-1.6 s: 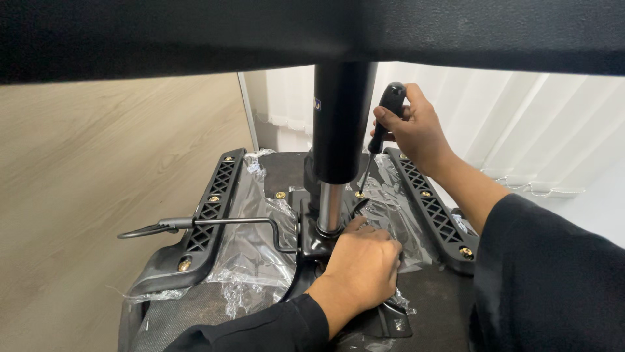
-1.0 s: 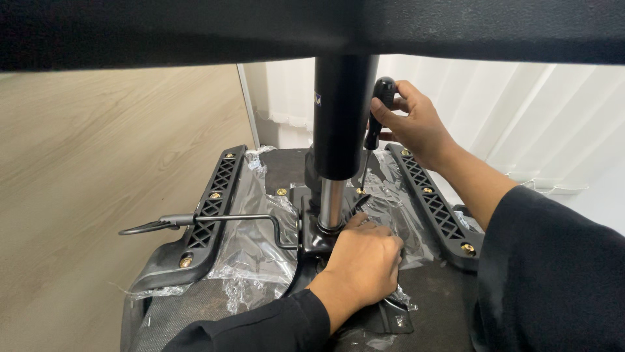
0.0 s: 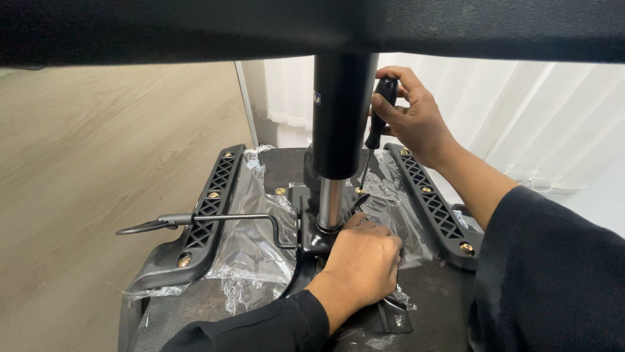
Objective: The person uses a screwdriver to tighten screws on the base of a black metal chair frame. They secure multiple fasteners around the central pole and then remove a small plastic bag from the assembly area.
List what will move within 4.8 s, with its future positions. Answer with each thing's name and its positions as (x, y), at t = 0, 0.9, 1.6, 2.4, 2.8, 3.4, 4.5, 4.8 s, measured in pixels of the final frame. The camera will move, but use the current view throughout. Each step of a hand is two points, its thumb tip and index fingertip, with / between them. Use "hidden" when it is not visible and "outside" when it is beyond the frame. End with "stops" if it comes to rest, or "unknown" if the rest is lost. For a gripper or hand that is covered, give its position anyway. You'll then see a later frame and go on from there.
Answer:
right hand: (372, 99)/(374, 78) (381, 101)/(379, 74) (390, 96)/(387, 73) (387, 100)/(397, 78) (389, 102)/(392, 77) (394, 100)/(394, 80) (399, 94)/(394, 79) (385, 100)/(395, 81)

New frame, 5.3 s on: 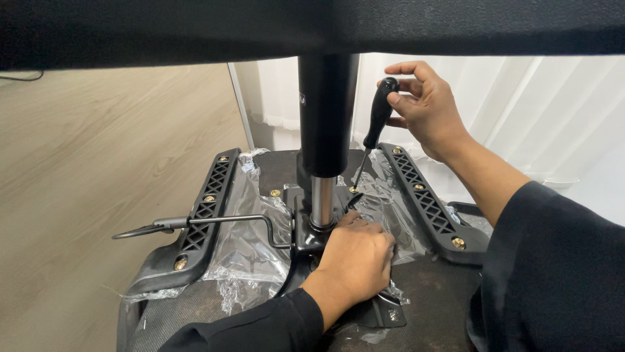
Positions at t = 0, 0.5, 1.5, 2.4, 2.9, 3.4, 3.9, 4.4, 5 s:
right hand: (388, 95)/(386, 75) (381, 93)/(388, 79) (395, 96)/(400, 72) (386, 97)/(389, 81) (383, 102)/(394, 83) (392, 96)/(398, 72) (381, 97)/(391, 79) (376, 99)/(389, 78) (376, 97)/(393, 80)

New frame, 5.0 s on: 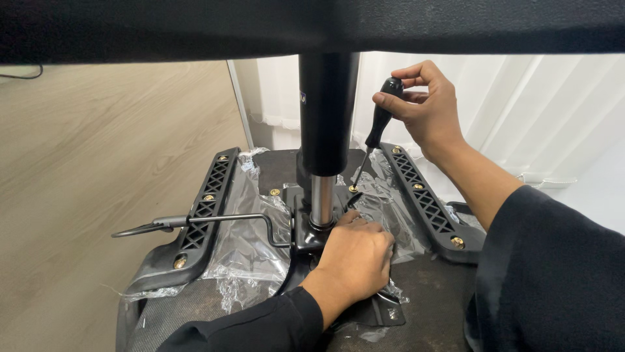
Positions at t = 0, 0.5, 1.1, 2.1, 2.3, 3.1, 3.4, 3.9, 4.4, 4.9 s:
right hand: (377, 97)/(394, 79) (393, 91)/(399, 66) (375, 93)/(388, 78) (382, 91)/(392, 79) (379, 94)/(397, 81) (378, 92)/(390, 80) (385, 91)/(392, 78) (378, 93)/(387, 80) (396, 90)/(401, 68) (383, 98)/(398, 81)

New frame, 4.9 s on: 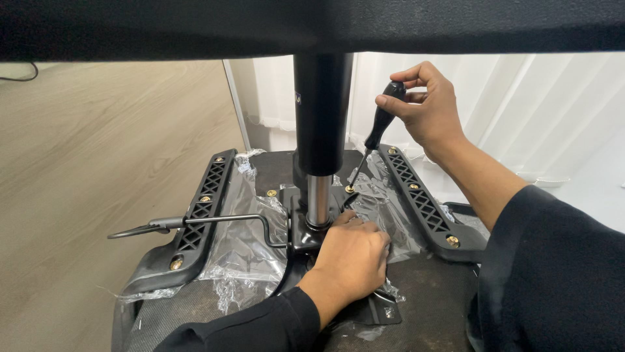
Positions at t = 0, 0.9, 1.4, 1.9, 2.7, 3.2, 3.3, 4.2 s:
left hand: (382, 257)/(379, 252) (382, 256)/(379, 252) (381, 256)/(379, 251) (382, 256)/(379, 252) (381, 255)/(379, 252) (381, 253)/(379, 248) (382, 245)/(385, 238) (384, 230)/(384, 214)
right hand: (378, 100)/(393, 82) (373, 94)/(381, 79) (383, 93)/(380, 77) (374, 96)/(380, 81) (378, 96)/(392, 79) (387, 98)/(390, 77) (387, 97)/(389, 76) (376, 99)/(384, 79)

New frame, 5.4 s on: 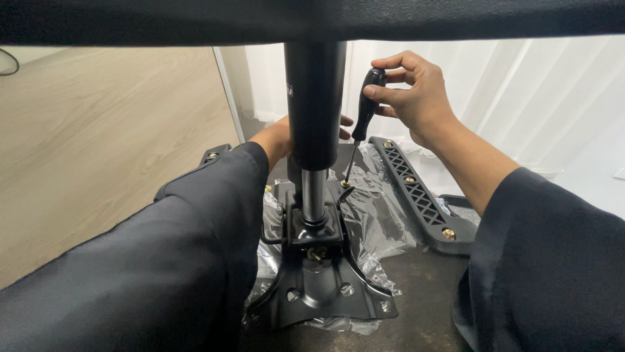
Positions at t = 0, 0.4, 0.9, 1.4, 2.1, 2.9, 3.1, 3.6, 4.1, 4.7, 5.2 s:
left hand: (338, 115)/(348, 123) (345, 151)/(356, 129) (348, 149)/(358, 131) (351, 117)/(360, 128) (342, 136)/(356, 130) (350, 146)/(359, 132) (349, 147)/(358, 132) (345, 144)/(353, 130) (344, 146)/(354, 133) (350, 107)/(352, 130) (349, 132)/(356, 126)
right hand: (367, 91)/(372, 69) (370, 89)/(370, 67) (367, 82)/(372, 67) (371, 84)/(378, 70) (373, 82)/(378, 66) (377, 77)/(377, 67) (381, 76)/(380, 64) (377, 78)/(378, 66) (375, 82)/(377, 66) (379, 80)/(379, 66) (371, 83)/(379, 69)

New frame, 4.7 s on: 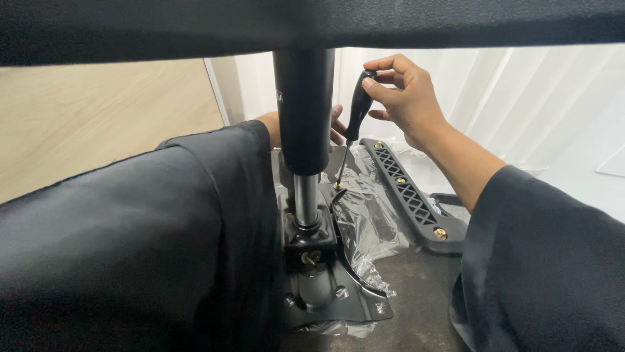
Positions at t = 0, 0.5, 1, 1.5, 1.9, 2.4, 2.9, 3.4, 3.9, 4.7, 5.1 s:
left hand: (339, 111)/(342, 134) (339, 136)/(346, 130) (349, 142)/(347, 132) stops
right hand: (366, 84)/(366, 70) (359, 87)/(366, 73) (368, 83)/(369, 71) (364, 90)/(365, 72) (360, 92)/(361, 75) (366, 93)/(361, 73) (362, 87)/(365, 71) (353, 88)/(365, 73) (361, 85)/(363, 73) (354, 88)/(364, 74) (366, 86)/(363, 70)

